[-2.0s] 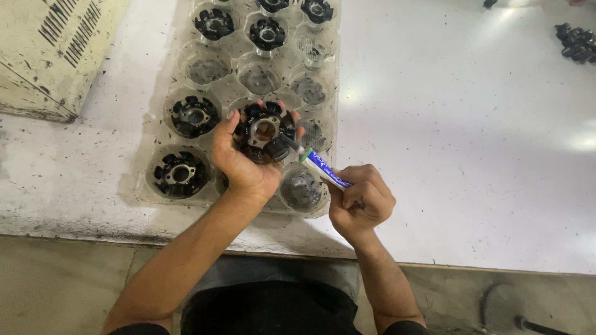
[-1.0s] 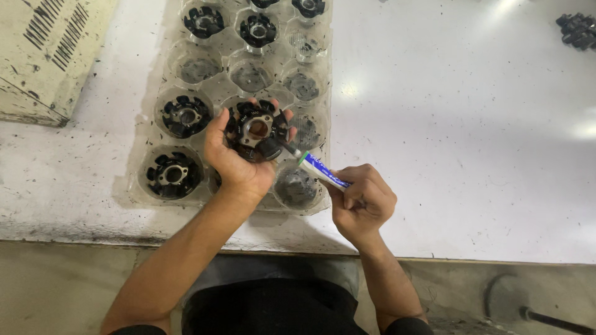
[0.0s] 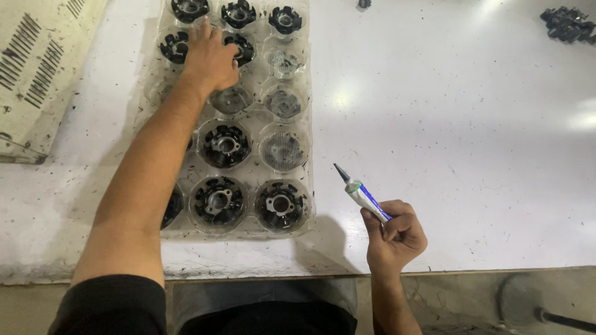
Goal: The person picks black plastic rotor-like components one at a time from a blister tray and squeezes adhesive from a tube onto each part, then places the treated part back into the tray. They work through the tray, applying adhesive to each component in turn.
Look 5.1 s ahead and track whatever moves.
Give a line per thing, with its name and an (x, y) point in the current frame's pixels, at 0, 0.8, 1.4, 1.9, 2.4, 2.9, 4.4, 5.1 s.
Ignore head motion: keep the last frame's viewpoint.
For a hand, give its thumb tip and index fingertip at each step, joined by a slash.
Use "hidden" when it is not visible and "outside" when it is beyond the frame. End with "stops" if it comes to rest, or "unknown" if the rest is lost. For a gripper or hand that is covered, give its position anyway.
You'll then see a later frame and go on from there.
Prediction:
blue and white adhesive tube: (367, 201) (321, 160) (283, 165) (291, 151) (287, 156) (290, 161) (294, 171) (295, 173)
black rotor with metal hub: (236, 49) (194, 90) (202, 119) (206, 104) (204, 114) (205, 127) (213, 139) (210, 138)
left hand: (235, 61)/(234, 51) (171, 91)/(195, 71) (192, 101)/(221, 83) (208, 87)/(229, 67) (214, 103)/(233, 82) (214, 108)/(236, 88) (188, 122)/(220, 107) (184, 121)/(219, 108)
right hand: (369, 211)/(386, 235) (322, 175)/(345, 187) (293, 173)/(312, 191) (298, 159)/(317, 178) (297, 165)/(313, 184) (299, 165)/(321, 190) (299, 176)/(323, 202) (302, 179)/(326, 204)

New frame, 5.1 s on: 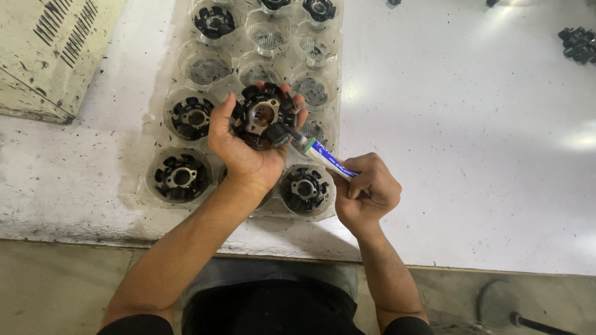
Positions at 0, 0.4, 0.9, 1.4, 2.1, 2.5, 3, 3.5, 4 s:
blue and white adhesive tube: (327, 159) (328, 157) (369, 174) (368, 186) (385, 171) (348, 188) (333, 217) (327, 228) (314, 225)
black rotor with metal hub: (264, 115) (266, 116) (262, 24) (266, 31) stops
black rotor with metal hub: (214, 22) (214, 22) (214, 22) (213, 32) (212, 45) (163, 129) (200, 149) (247, 172) (253, 170)
left hand: (229, 96)/(261, 88) (229, 91)/(265, 86) outside unknown
right hand: (333, 166)/(356, 192) (337, 166)/(359, 189) (371, 183)/(390, 204) (372, 193)/(392, 214) (389, 183)/(405, 200) (346, 204)/(371, 210) (335, 224)/(359, 239) (329, 232)/(353, 248) (322, 227)/(343, 248)

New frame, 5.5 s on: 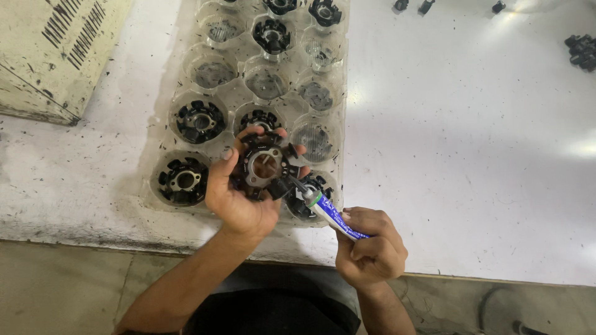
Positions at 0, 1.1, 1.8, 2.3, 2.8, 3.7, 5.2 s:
blue and white adhesive tube: (333, 217) (329, 210) (361, 248) (349, 256) (358, 252) (322, 138) (321, 155)
black rotor with metal hub: (264, 166) (269, 158) (234, 58) (222, 25) stops
black rotor with metal hub: hidden hidden hidden hidden outside (273, 79) (287, 120)
right hand: (334, 219)/(357, 246) (333, 217)/(358, 241) (362, 254)/(368, 274) (349, 256)/(358, 269) (358, 258)/(364, 271) (326, 148)/(348, 169) (326, 163)/(350, 190)

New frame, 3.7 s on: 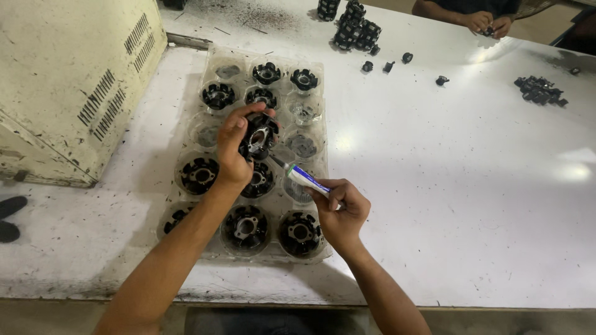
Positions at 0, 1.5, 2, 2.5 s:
blue and white adhesive tube: (307, 181) (307, 195) (308, 198) (313, 196)
black rotor with metal hub: (258, 137) (270, 163) (266, 162) (257, 163)
left hand: (239, 120)/(260, 107) (259, 147)/(275, 137) (253, 145)/(269, 135) (231, 150)/(252, 140)
right hand: (312, 189)/(333, 205) (312, 201)/(336, 224) stops

